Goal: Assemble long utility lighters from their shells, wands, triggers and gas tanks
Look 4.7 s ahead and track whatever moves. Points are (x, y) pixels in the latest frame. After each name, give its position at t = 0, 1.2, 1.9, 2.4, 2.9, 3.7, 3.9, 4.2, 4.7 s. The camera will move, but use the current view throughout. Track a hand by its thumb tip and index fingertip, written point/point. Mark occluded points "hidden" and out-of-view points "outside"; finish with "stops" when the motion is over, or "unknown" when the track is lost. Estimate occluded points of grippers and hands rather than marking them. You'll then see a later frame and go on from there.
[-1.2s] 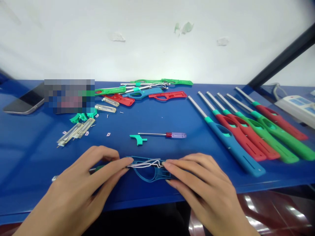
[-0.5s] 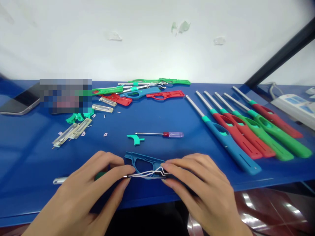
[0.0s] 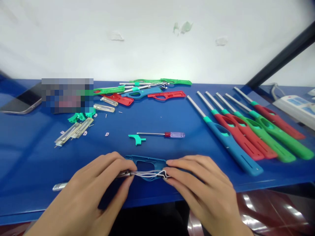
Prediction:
blue lighter shell half: (158, 166) (159, 166) (159, 162) (159, 172) stops
metal wand with green collar and white wires: (121, 174) (119, 171) (121, 163) (121, 170) (122, 170) (118, 172) (118, 171) (117, 172) (117, 169)
left hand: (126, 178)/(131, 169) (132, 165)/(133, 166) (132, 160)/(135, 159) (134, 165)/(137, 166) (135, 166)/(138, 166) stops
right hand: (171, 175)/(164, 172) (172, 175)/(164, 170) (168, 171)/(159, 166) (174, 174)/(163, 173) (172, 174)/(162, 174) (173, 173)/(166, 173) (173, 172)/(166, 173) (171, 173)/(164, 173) (169, 173)/(161, 174)

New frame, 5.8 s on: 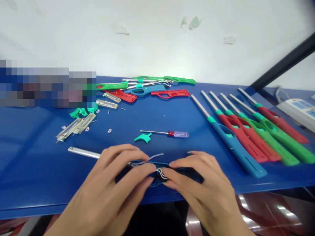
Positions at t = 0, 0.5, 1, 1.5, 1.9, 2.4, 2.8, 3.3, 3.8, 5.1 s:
blue lighter shell half: (165, 170) (171, 170) (171, 171) (170, 171) (169, 171) (169, 171) (169, 172) (167, 173) (165, 172) (163, 178)
metal wand with green collar and white wires: (125, 163) (112, 159) (113, 159) (111, 161) (110, 161) (112, 163) (112, 163) (124, 167) (119, 166) (105, 162)
left hand: (141, 174)/(155, 167) (146, 176)/(166, 176) (154, 175)/(164, 179) (148, 176)/(163, 182) (149, 177)/(164, 184) (152, 174)/(167, 184) (151, 176)/(169, 183) (143, 170)/(155, 174) (141, 169)/(149, 170) (143, 169)/(151, 172)
right hand: (172, 177)/(162, 174) (172, 177)/(161, 172) (176, 177)/(168, 167) (176, 176)/(171, 177) (176, 175)/(172, 178) (177, 176)/(173, 181) (178, 176)/(173, 182) (177, 176)/(173, 181) (176, 177)/(173, 182) (167, 169)/(168, 177)

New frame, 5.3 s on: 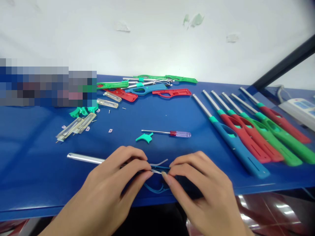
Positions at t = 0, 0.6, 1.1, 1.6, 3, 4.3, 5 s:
blue lighter shell half: (164, 178) (167, 178) (169, 176) (170, 175) (167, 177) stops
left hand: (147, 168)/(151, 173) (145, 168)/(152, 171) (146, 171)/(153, 169) (139, 169)/(154, 168) (138, 170)/(154, 168) (124, 168)/(133, 164) (124, 166)/(137, 161)
right hand: (168, 172)/(171, 179) (167, 173)/(171, 178) (166, 175)/(166, 172) (166, 174)/(163, 165) (169, 176)/(165, 175) (171, 174)/(164, 173) (172, 173)/(164, 172)

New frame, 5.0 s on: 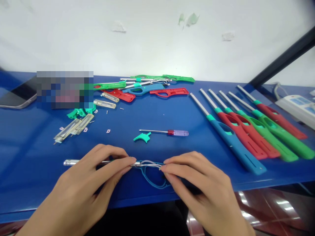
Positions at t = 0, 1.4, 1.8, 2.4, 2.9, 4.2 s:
metal wand with green collar and white wires: (106, 163) (113, 160) (123, 162) (122, 160) (116, 161) (122, 161)
green plastic trigger: (143, 136) (143, 136) (143, 136) (143, 136) (143, 136) (158, 174)
left hand: (123, 165)/(135, 161) (128, 167)/(139, 161) (143, 166)/(154, 163) (136, 165)/(157, 163) (128, 140)/(133, 136) (138, 169)/(155, 165)
right hand: (169, 172)/(162, 171) (169, 172)/(162, 162) (171, 171)/(163, 157) (176, 169)/(164, 157) (179, 173)/(178, 176) (174, 176)/(172, 175)

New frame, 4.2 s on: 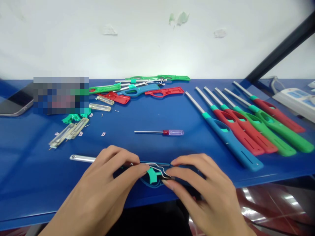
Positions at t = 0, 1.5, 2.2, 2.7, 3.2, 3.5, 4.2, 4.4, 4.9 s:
blue lighter shell half: (165, 174) (167, 173) (168, 172) (168, 172) (168, 172) (168, 172) (172, 166) stops
green plastic trigger: (153, 175) (156, 173) (158, 173) (158, 172) (159, 172) (158, 173) (163, 166) stops
left hand: (133, 171)/(150, 167) (134, 166)/(151, 167) (134, 172)/(153, 168) (130, 168)/(152, 162) (131, 170)/(150, 167) (135, 167)/(153, 167) (145, 154)/(155, 166) (142, 154)/(147, 174) (141, 158)/(143, 182)
right hand: (169, 177)/(167, 175) (168, 179)/(171, 179) (170, 178)/(172, 180) (170, 178)/(172, 179) (169, 178)/(172, 179) (169, 177)/(172, 177) (175, 168)/(175, 169) stops

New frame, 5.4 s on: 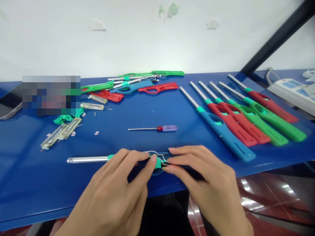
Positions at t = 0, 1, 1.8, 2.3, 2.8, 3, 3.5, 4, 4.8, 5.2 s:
metal wand with green collar and white wires: (110, 158) (108, 163) (108, 165) (110, 163) (112, 161) (114, 162) stops
green plastic trigger: (158, 162) (159, 166) (159, 166) (163, 166) (159, 165) stops
left hand: (138, 178)/(156, 164) (138, 177)/(155, 164) (149, 164)/(151, 173) (160, 163)/(157, 169) (129, 167)/(145, 160) (139, 160)/(148, 157) (137, 159)/(147, 160) (136, 158)/(145, 160) (128, 165)/(145, 160) (133, 169)/(147, 163)
right hand: (170, 164)/(169, 165) (174, 167)/(169, 167) (172, 167)/(169, 167) (172, 167)/(171, 167) (172, 168)/(172, 166) (173, 168)/(173, 167) (173, 168)/(171, 163) (168, 171)/(155, 158) (167, 170)/(159, 161) (167, 171)/(160, 163)

